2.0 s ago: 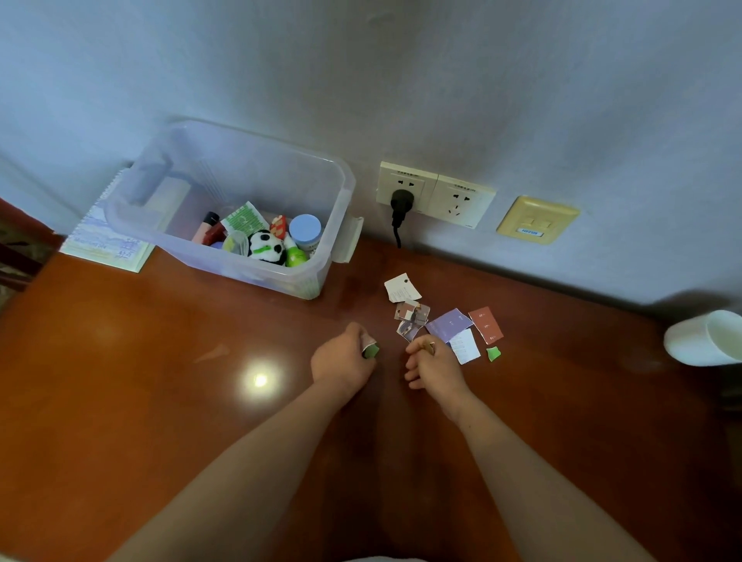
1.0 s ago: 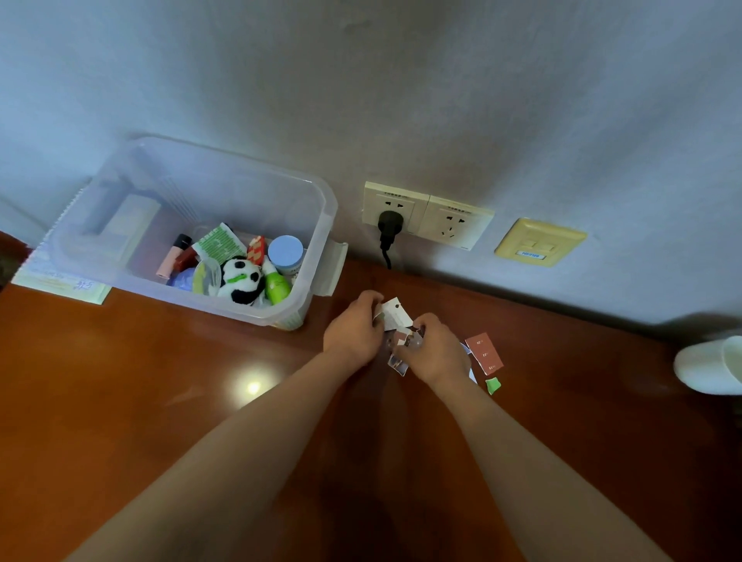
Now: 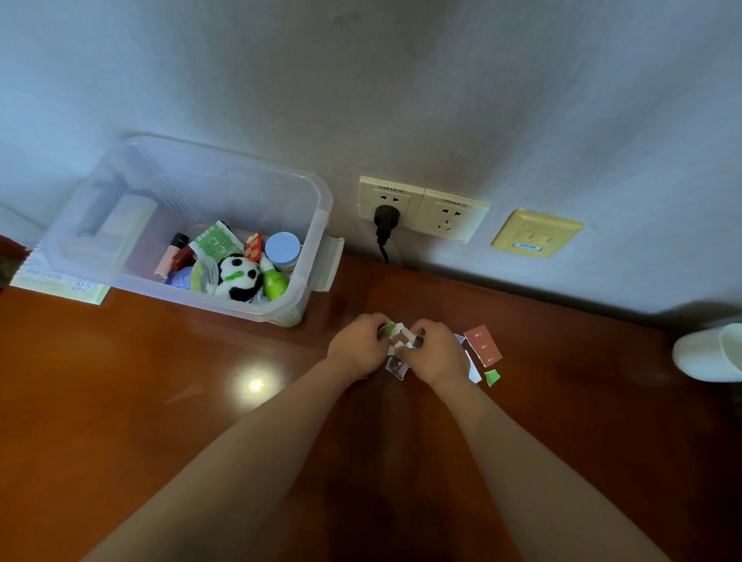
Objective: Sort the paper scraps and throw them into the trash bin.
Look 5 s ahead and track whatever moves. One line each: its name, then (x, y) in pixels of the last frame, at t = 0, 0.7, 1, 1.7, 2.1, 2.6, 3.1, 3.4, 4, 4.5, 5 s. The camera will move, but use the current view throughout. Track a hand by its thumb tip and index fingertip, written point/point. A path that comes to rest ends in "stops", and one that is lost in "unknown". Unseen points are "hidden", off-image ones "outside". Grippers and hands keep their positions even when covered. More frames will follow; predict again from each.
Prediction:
purple paper card: (460, 340) (443, 352) (435, 357) (435, 355) (443, 345) (463, 336) (469, 339) (454, 369) hidden hidden hidden
pink and white scrap: (401, 340) (401, 312) (401, 312) (401, 312) (401, 312) (403, 312) (405, 321) (394, 335) (262, 501) outside outside
clear plastic wrapper: (397, 367) (397, 367) (397, 367) (402, 376) (398, 384) (396, 345) (395, 346) (374, 374) outside outside outside
larger green paper scrap: (386, 330) hidden hidden (401, 354) (403, 358) (411, 349) stops
left hand: (387, 333)/(393, 331) (387, 323)/(393, 338) (401, 329)/(396, 351) (410, 363)/(394, 340) (395, 356)/(392, 352) (405, 318)/(401, 303) (405, 320)/(396, 317) (392, 339)/(380, 340) (272, 494)/(252, 499) outside outside
right hand: (398, 345)/(407, 339) (431, 348)/(418, 340) (440, 345)/(440, 339) (427, 367)/(443, 345) (438, 345)/(443, 349) (456, 335)/(461, 330) (449, 343)/(453, 345) (431, 370)/(429, 370) (312, 494)/(324, 491) outside outside

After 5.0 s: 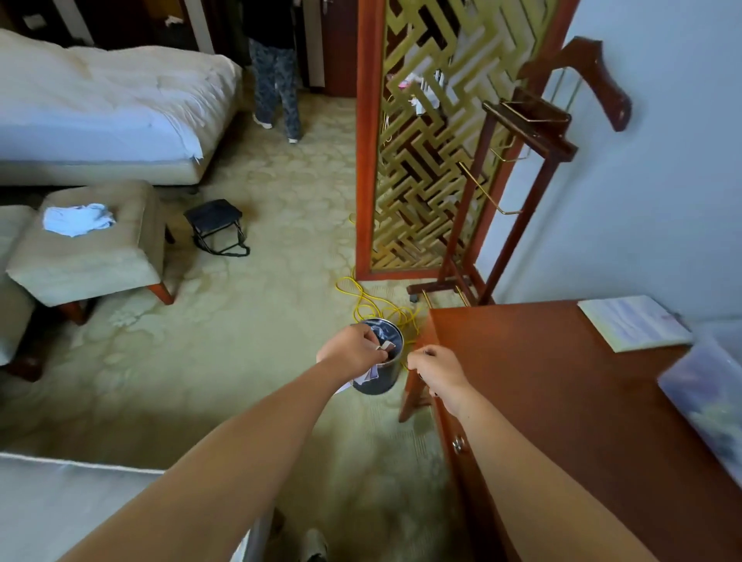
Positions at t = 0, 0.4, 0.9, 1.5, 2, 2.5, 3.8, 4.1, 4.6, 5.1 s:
pink and white scrap: (386, 346) (354, 290) (371, 272) hidden hidden hidden hidden hidden hidden hidden
clear plastic wrapper: (365, 377) (336, 311) (363, 284) (367, 336) hidden hidden hidden hidden hidden hidden
left hand: (386, 351)/(376, 347) (354, 293)/(346, 292) (373, 273)/(367, 273) (380, 327)/(372, 325) (372, 298)/(373, 303) (396, 249)/(397, 251) outside outside outside outside
right hand: (410, 363)/(414, 361) (373, 300)/(380, 299) (388, 278)/(389, 276) (378, 322)/(382, 328) (386, 304)/(388, 306) (404, 256)/(404, 257) outside outside outside outside

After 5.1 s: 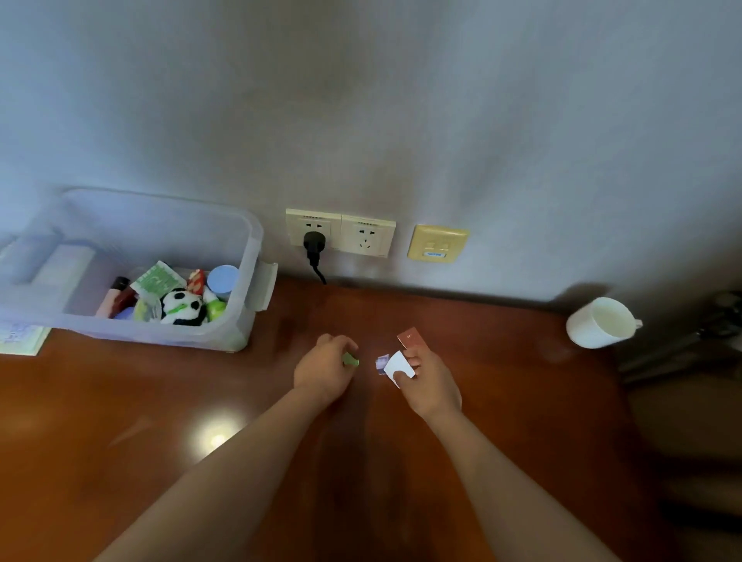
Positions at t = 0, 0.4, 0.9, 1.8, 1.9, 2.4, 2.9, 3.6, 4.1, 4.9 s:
red paper card: (412, 340) (412, 340) (412, 340) (412, 342) (410, 341) (406, 356) (329, 425) outside outside outside
white paper card: (399, 366) (396, 366) (434, 368) (432, 361) (428, 356) (422, 361) (361, 413) outside outside outside
clear purple wrapper: (383, 364) (383, 364) (394, 358) (383, 351) (379, 346) (369, 347) (281, 423) outside outside outside
left hand: (353, 363)/(356, 349) (356, 359)/(350, 357) (373, 356)/(383, 348) (394, 351)/(383, 354) (389, 345)/(380, 348) (380, 350)/(372, 350) (289, 436)/(281, 436) outside outside outside
right hand: (404, 372)/(400, 355) (397, 369)/(400, 344) (430, 360)/(436, 351) (417, 355)/(423, 360) (418, 351)/(422, 355) (410, 367)/(413, 365) (349, 446)/(347, 436) outside outside outside

